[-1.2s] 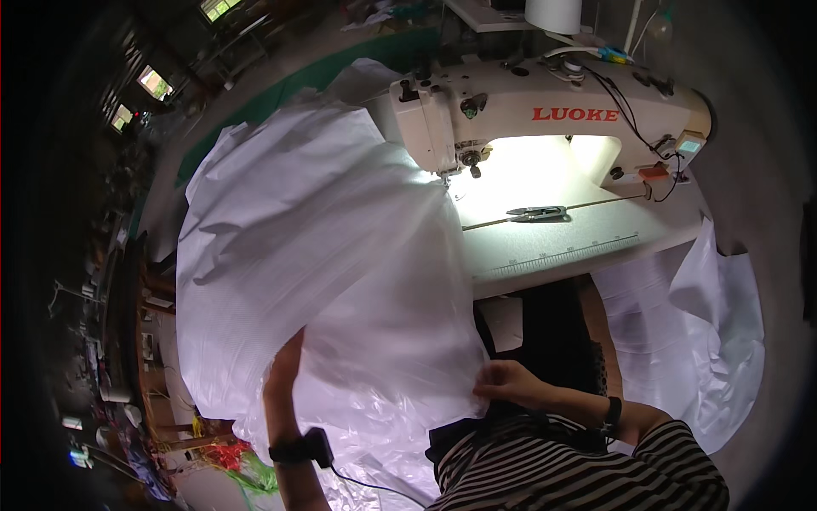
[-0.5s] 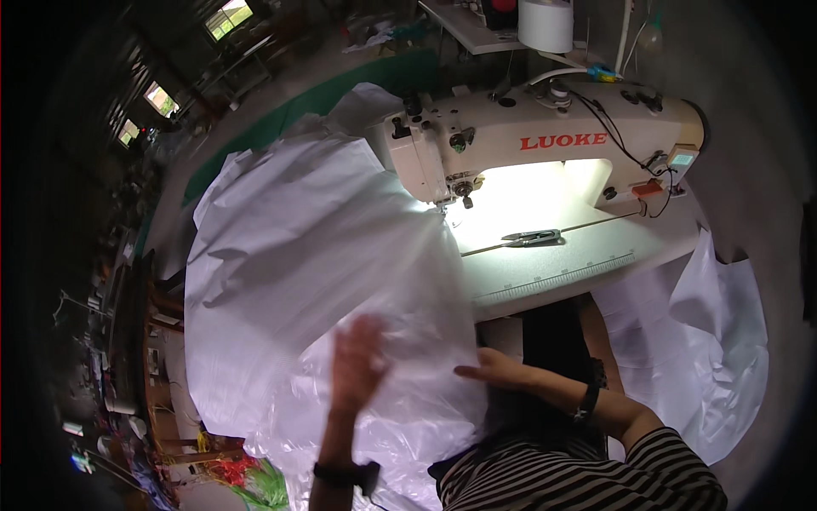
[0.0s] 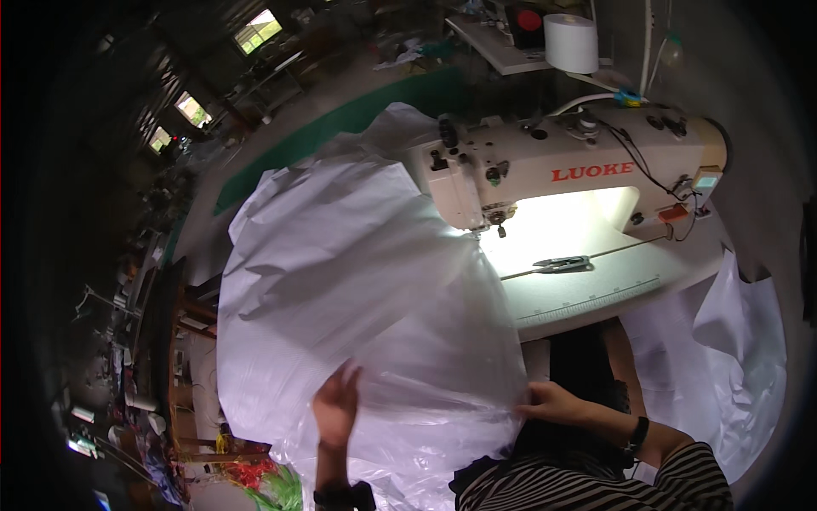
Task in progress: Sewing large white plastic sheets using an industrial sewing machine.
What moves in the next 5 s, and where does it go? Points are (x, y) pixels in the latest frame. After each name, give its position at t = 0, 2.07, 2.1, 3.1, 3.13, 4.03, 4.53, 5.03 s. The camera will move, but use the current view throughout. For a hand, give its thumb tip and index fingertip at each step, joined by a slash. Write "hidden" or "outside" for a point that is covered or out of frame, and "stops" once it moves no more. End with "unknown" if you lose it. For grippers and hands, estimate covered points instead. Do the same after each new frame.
large white plastic sheet: (370, 313) (359, 351) (361, 347) (369, 343) (368, 342) (363, 340) (363, 343) (359, 334)
left hand: (363, 380)/(358, 369) (486, 288)/(487, 263) (488, 289)/(489, 262) (485, 300)/(491, 273) (485, 299)/(491, 272) (480, 280)/(487, 260) (483, 279)/(484, 258) (475, 275)/(477, 254)
right hand: (513, 412)/(510, 400) (526, 397)/(521, 402) (528, 396)/(523, 402) (522, 326)/(526, 304) (522, 325)/(526, 303) (511, 296)/(521, 297) (500, 283)/(498, 272) (492, 291)/(488, 269)

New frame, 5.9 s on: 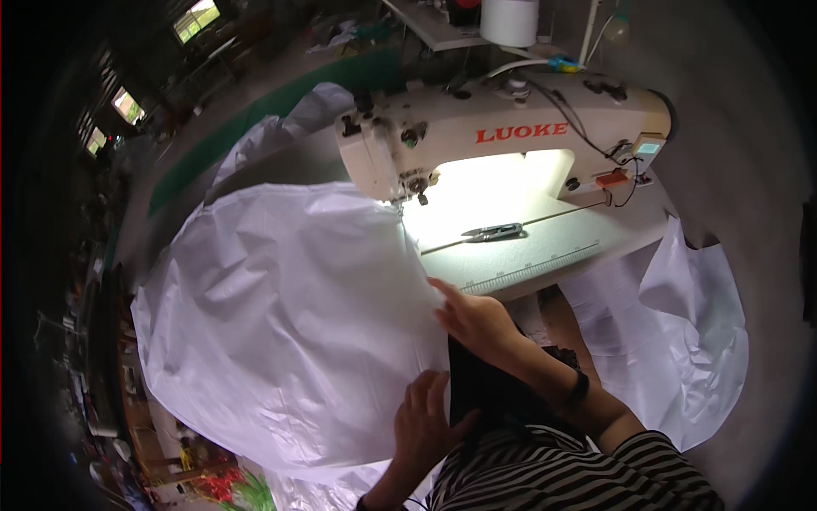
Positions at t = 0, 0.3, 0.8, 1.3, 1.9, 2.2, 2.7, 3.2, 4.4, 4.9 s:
large white plastic sheet: (300, 326) (302, 317) (307, 316) (306, 338) (297, 351) (307, 356) (298, 348) (301, 327) (299, 321) (325, 330)
left hand: (463, 407)/(436, 374) (400, 427)/(400, 416) (348, 439)/(345, 431) (408, 466)/(403, 458) (353, 472)/(355, 461) (441, 475)/(444, 473) (466, 465)/(464, 465) (466, 432)/(463, 427) (367, 396)/(355, 384) (315, 409)/(310, 403)
right hand: (446, 309)/(437, 282) (454, 396)/(448, 384) (415, 404)/(416, 397) (426, 503)/(407, 494) (454, 466)/(451, 459) (462, 500)/(457, 490) (425, 361)/(405, 353) (437, 303)/(427, 274) (435, 402)/(435, 391) (467, 375)/(458, 355)

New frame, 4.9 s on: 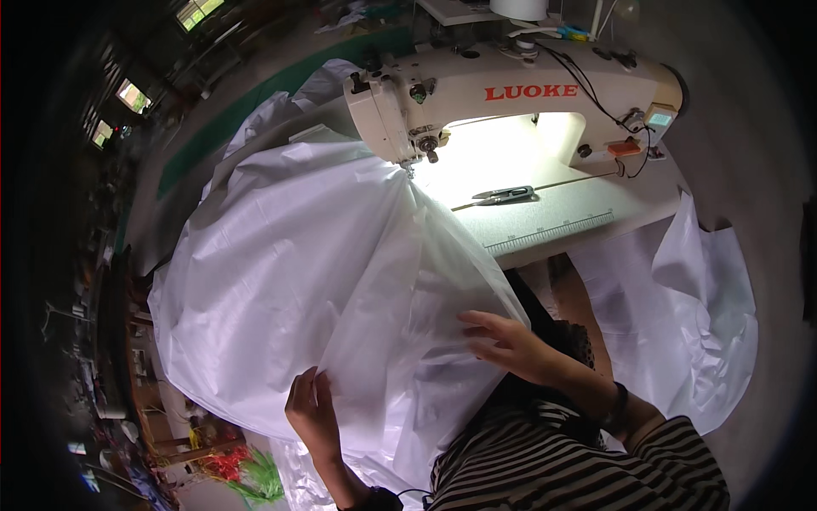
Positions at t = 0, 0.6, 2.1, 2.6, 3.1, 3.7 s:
large white plastic sheet: (332, 294) (326, 314) (307, 308) (311, 288) (309, 298) (306, 295)
left hand: (320, 378)/(314, 372) (410, 472)/(405, 461) (485, 453)/(487, 449) (481, 430)/(485, 424) (323, 395)/(299, 388) (248, 359)/(232, 354)
right hand: (477, 342)/(469, 322) outside/(444, 508) (446, 353)/(429, 347) (454, 278)/(446, 243) (473, 331)/(455, 285) (457, 318)/(446, 274)

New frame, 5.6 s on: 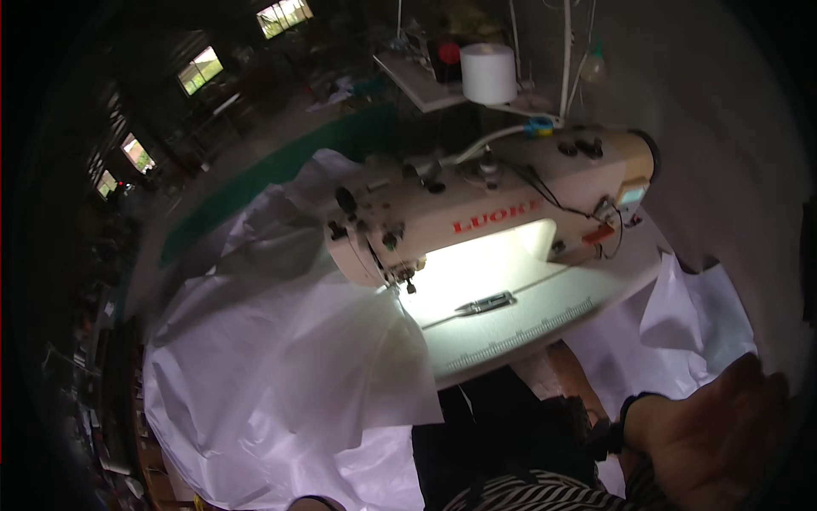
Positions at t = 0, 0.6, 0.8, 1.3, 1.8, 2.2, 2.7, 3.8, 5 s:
large white plastic sheet: (287, 370) (287, 370) (287, 370) (287, 370) (287, 370) (287, 370) (287, 370) (299, 386) (309, 386)

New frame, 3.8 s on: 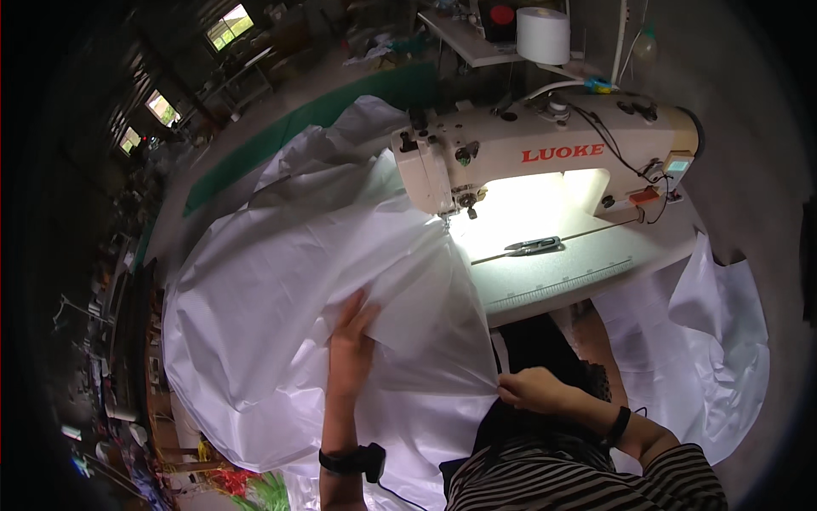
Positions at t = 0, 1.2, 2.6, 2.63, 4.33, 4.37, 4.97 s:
large white plastic sheet: (332, 319) (345, 317) (346, 307) (346, 308) (319, 275) (320, 275) (325, 279)
left hand: (373, 331)/(380, 306) (467, 366)/(455, 345) (399, 405)/(369, 391) (374, 408)/(334, 392) (313, 319)/(307, 312) (314, 319)/(307, 311) (362, 369)/(347, 358)
right hand: (502, 389)/(504, 387) (466, 418)/(459, 410) (502, 350)/(495, 310) (504, 356)/(493, 315) (461, 268)/(453, 247) (460, 268)/(452, 246) (458, 276)/(450, 253)

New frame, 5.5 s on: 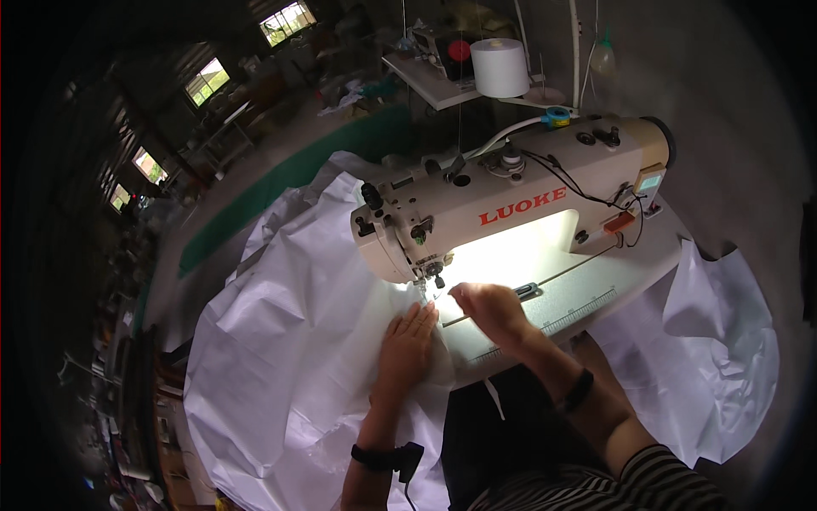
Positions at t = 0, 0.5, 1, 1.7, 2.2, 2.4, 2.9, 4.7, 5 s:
large white plastic sheet: (306, 351) (309, 354) (310, 371) (290, 365) (273, 365) (283, 364) (347, 362) (295, 362) (305, 359)
left hand: (426, 336)/(432, 314) (431, 345)/(439, 323) (377, 470)/(382, 462) (251, 401)/(238, 390) (302, 433)/(286, 415) (310, 439)/(304, 423) (249, 468)/(240, 457) (284, 351)/(277, 343) (234, 431)/(236, 428)
right hand: (453, 301)/(457, 302) (447, 274)/(454, 278) (482, 420)/(479, 406) (437, 431)/(434, 431) (370, 412)/(356, 396) (392, 444)/(378, 426) (536, 378)/(535, 342) (449, 456)/(447, 449) (481, 461)/(482, 455)

